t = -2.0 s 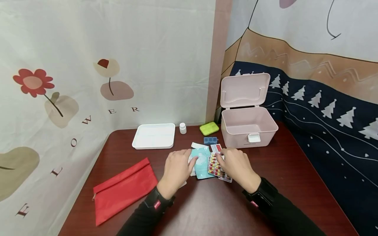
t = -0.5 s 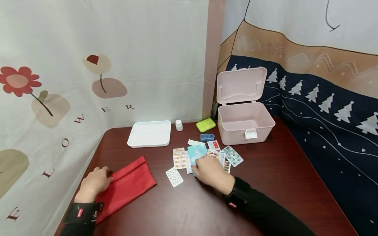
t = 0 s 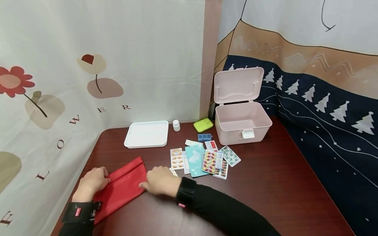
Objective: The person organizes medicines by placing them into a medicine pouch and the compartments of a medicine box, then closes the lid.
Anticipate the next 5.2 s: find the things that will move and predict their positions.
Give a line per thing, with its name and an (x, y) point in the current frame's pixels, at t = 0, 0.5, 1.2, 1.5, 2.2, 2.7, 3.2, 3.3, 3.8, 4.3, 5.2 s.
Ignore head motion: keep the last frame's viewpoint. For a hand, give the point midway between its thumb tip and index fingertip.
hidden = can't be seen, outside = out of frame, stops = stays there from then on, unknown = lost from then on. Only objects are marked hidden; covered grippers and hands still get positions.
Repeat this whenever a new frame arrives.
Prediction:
red zippered pouch: (120, 187) (119, 185) (132, 165) (139, 154) (157, 143) (156, 146) (156, 149) (156, 151) (156, 152) stops
left hand: (106, 180) (108, 178) (124, 155) (131, 144) (154, 139) (154, 143) (156, 142) (156, 142) (155, 141) (148, 145) (144, 143)
right hand: (147, 187) (150, 182) (163, 158) (162, 154) (156, 151) (154, 153) (156, 152) (157, 153) (161, 157) (160, 157) (166, 162)

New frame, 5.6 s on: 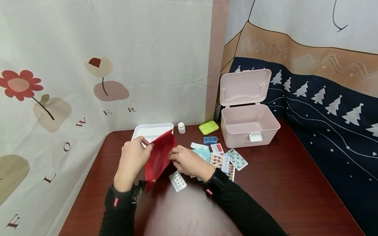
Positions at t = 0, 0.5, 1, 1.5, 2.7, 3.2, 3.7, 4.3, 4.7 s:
red and yellow capsule blister pack: (219, 163) (219, 163) (219, 163) (216, 167) (211, 161) (200, 147) (182, 145) (171, 146) (168, 151)
left hand: (149, 146) (149, 146) (150, 144) (150, 144) (149, 144) (150, 144) (151, 144) (157, 146) (157, 149)
right hand: (170, 162) (170, 160) (186, 147) (206, 151) (210, 150) (208, 143) (194, 145) (178, 146) (174, 156)

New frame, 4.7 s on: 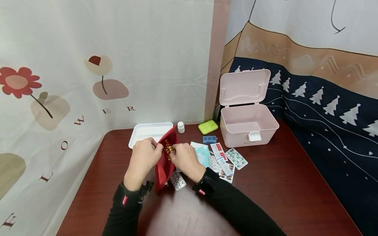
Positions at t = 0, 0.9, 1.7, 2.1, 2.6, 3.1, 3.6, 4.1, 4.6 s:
red zippered pouch: (165, 159) (163, 164) (161, 163) (161, 164) (161, 163) (161, 163) (160, 164) stops
red and yellow capsule blister pack: (168, 150) (164, 163) stops
small white and blue sachet: (225, 167) (225, 167) (225, 167) (225, 165) (224, 164) (203, 160) (170, 160) (162, 164) (157, 168)
left hand: (157, 148) (149, 155) (146, 152) stops
right hand: (173, 155) (198, 145) (226, 161) (226, 163) (226, 159) (206, 153) (174, 156) (162, 160) (164, 161)

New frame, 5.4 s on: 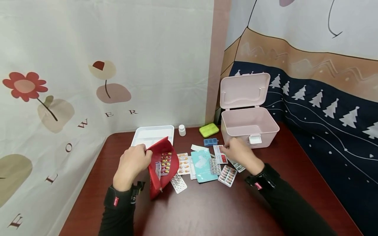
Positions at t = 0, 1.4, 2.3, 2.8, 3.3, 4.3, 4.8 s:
green capsule blister pack: (239, 165) (237, 160) (240, 161) (224, 157) (190, 149) (160, 172) (161, 172)
right hand: (225, 153) (241, 164) (243, 158) (232, 153) (196, 149) (164, 172) (170, 167)

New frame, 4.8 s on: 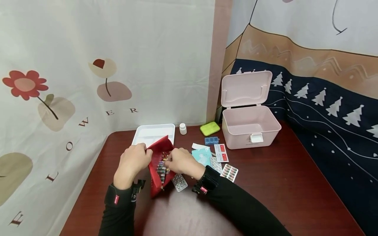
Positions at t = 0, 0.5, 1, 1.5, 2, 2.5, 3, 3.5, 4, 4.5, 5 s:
white packet with red labels: (221, 153) (221, 153) (221, 153) (220, 153) (219, 151) (217, 154) (210, 149) (187, 147) (165, 156) (161, 156) (160, 161)
right hand: (170, 166) (186, 151) (214, 143) (222, 155) (222, 158) (226, 152) (216, 148) (194, 148) (169, 158) stops

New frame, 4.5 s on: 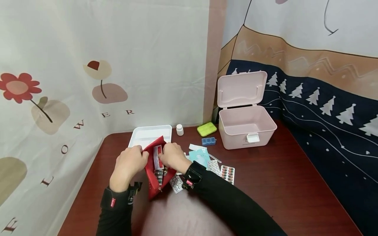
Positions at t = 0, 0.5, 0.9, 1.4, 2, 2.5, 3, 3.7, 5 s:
right hand: (162, 160) (164, 160) (165, 160) (179, 154) (210, 154) (225, 166) (220, 170) (218, 169) (211, 169)

